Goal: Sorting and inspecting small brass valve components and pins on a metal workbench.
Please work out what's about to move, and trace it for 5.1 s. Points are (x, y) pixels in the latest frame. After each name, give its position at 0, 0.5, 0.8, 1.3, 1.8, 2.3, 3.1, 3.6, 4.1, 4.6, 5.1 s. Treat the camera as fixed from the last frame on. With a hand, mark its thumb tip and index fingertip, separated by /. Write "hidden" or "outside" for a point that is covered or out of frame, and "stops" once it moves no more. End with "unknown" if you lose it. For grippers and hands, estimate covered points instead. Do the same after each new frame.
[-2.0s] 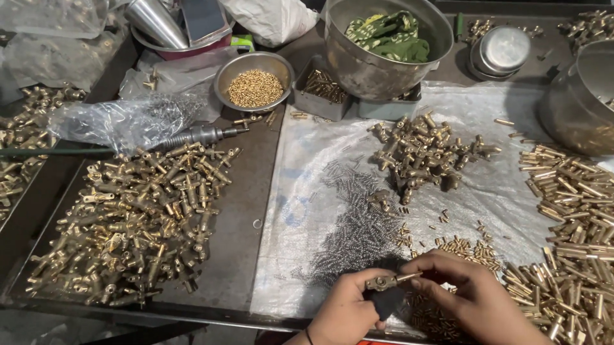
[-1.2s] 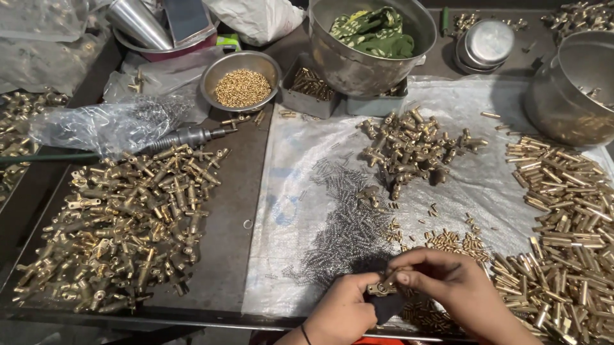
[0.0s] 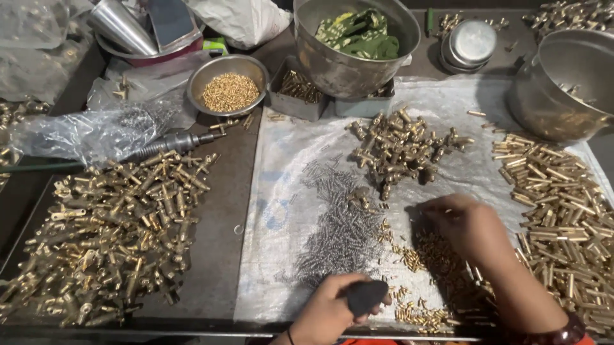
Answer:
brass valve body: (372, 296) (362, 290) (358, 286) (355, 290) hidden hidden hidden hidden hidden hidden hidden
brass valve body: hidden hidden hidden hidden hidden (411, 213) (372, 283) (369, 285) (366, 281) (367, 282) (374, 285)
left hand: (374, 291)/(383, 297) (366, 265)/(376, 298) (353, 252)/(369, 284) (351, 256)/(366, 280) (372, 275)/(374, 295) (383, 290)/(384, 264) (378, 301)/(383, 281) (387, 302)/(392, 288) (381, 297)/(390, 284) (381, 299)/(391, 286) (390, 296)/(394, 291)
right hand: (431, 218)/(426, 207) (421, 214)/(422, 204) (380, 278)/(379, 268) (371, 289)/(368, 275) (428, 196)/(422, 185) (433, 217)/(427, 210) (384, 277)/(381, 262) (385, 299)/(380, 294) (532, 212)/(533, 196) (514, 206)/(519, 193) (407, 275)/(397, 270)

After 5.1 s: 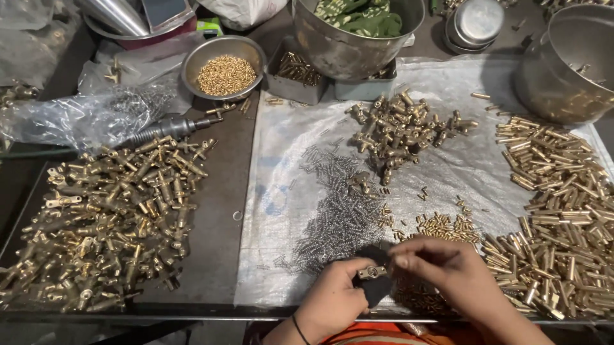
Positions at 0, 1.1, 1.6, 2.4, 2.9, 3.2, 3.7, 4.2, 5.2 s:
brass valve body: (371, 273) (366, 286) (354, 276) (362, 305) (356, 306) (354, 303) hidden hidden hidden
brass valve body: (360, 179) (360, 179) (360, 179) (360, 179) (361, 177) (375, 196) (371, 265) (374, 277) (374, 276)
left hand: (387, 284)/(391, 278) (370, 267)/(379, 284) (350, 240)/(368, 275) (377, 271)/(380, 292) (377, 280)/(383, 292) (374, 275)/(381, 273) (379, 277)/(384, 267) (386, 291)/(389, 275) (387, 291)/(391, 282)
right hand: (404, 263)/(394, 257) (435, 213)/(428, 198) (412, 230)/(411, 217) (386, 283)/(376, 265) (370, 188)/(375, 174) (393, 196)/(393, 183) (399, 277)/(387, 257) (398, 268)/(393, 258) (474, 229)/(471, 215)

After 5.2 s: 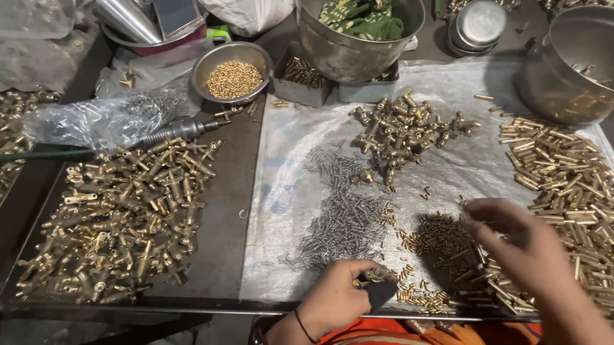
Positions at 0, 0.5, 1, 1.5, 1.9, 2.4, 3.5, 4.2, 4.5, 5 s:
brass valve body: (377, 275) (377, 278) (377, 277) (380, 282) (370, 282) (358, 282) (354, 291) hidden hidden hidden
brass tube: (465, 207) (385, 264) (401, 256) (391, 274) hidden hidden hidden hidden hidden hidden
left hand: (391, 291)/(395, 282) (388, 293)/(392, 282) (388, 294)/(392, 282) (393, 297)/(395, 285) (388, 292)/(394, 289) (363, 262)/(375, 280) (359, 249)/(367, 270) (126, 212)/(38, 167) (120, 218)/(82, 161) (347, 196)/(357, 168)
right hand: (479, 230)/(476, 217) (398, 264)/(386, 252) (403, 274)/(389, 252) (398, 264)/(402, 264) (398, 291)/(391, 276) (427, 200)/(426, 191) (375, 290)/(372, 275) (434, 280)/(437, 260) (433, 278)/(438, 260) (426, 284)/(426, 268)

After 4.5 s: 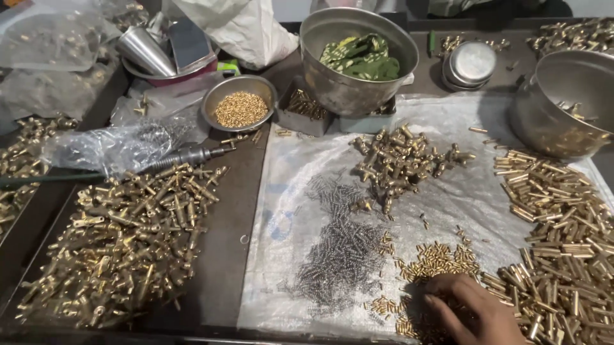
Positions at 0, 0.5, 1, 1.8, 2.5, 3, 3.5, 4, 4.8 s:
brass valve body: (363, 205) (363, 205) (377, 202) (392, 270) (370, 279) (387, 287) (387, 297) hidden hidden
brass tube: hidden hidden hidden hidden hidden (407, 275) (392, 289) hidden hidden
left hand: (129, 234)/(98, 179) (344, 216)/(354, 190) (359, 192)/(367, 191) (394, 282)/(391, 237) (387, 295)/(383, 274) (400, 303)/(408, 289) (392, 314)/(402, 301) (392, 291)/(396, 308) (386, 282)/(392, 309)
right hand: (430, 300)/(434, 281) (423, 305)/(423, 289) (436, 247)/(435, 231) (409, 275)/(406, 263) (538, 249)/(540, 236) (415, 285)/(404, 270) (401, 291)/(399, 279) (389, 309)/(385, 281) (455, 234)/(450, 223)

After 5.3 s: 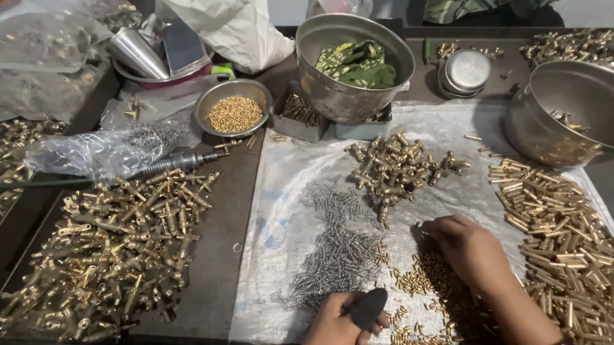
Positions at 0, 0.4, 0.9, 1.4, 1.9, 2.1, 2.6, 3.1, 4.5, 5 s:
brass valve body: hidden (365, 308) (356, 295) (365, 321) hidden hidden hidden hidden hidden hidden
brass valve body: hidden hidden hidden hidden hidden hidden hidden hidden (391, 266) (413, 269)
left hand: (377, 300)/(380, 313) (366, 278)/(374, 313) (347, 267)/(363, 294) (367, 283)/(373, 313) (205, 243)/(201, 214) (141, 245)/(109, 194) (358, 248)/(354, 230) (353, 193)/(356, 185) (390, 283)/(400, 265) (430, 283)/(432, 278)
right hand: (436, 240)/(428, 228) (422, 228)/(419, 222) (375, 306)/(374, 295) (381, 315)/(380, 310) (433, 290)/(429, 281) (437, 306)/(440, 299) (412, 305)/(408, 304) (433, 249)/(437, 241) (406, 283)/(407, 274) (517, 218)/(516, 207)

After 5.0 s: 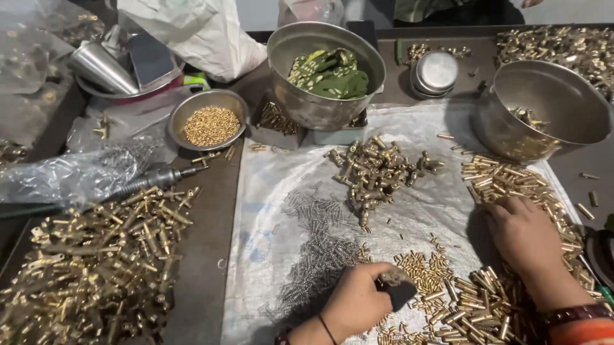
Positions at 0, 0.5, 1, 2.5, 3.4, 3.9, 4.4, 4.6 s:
brass valve body: (391, 278) (384, 281) (384, 294) (354, 282) (342, 281) (339, 282) hidden hidden
brass valve body: hidden hidden hidden hidden hidden (354, 244) (339, 253) (355, 264)
brass tube: hidden (399, 272) (391, 290) hidden hidden hidden hidden hidden
left hand: (408, 292)/(410, 285) (398, 294)/(399, 285) (383, 275)/(389, 291) (352, 258)/(364, 273) (342, 247)/(351, 272) (343, 243)/(359, 253) (356, 262)/(355, 256) (360, 282)/(367, 268)
right hand: (486, 217)/(484, 207) (415, 271)/(407, 261) (395, 289)/(392, 267) (368, 284)/(367, 272) (376, 206)/(381, 195) (364, 245)/(365, 230) (366, 241)/(368, 233) (375, 250)/(375, 232)

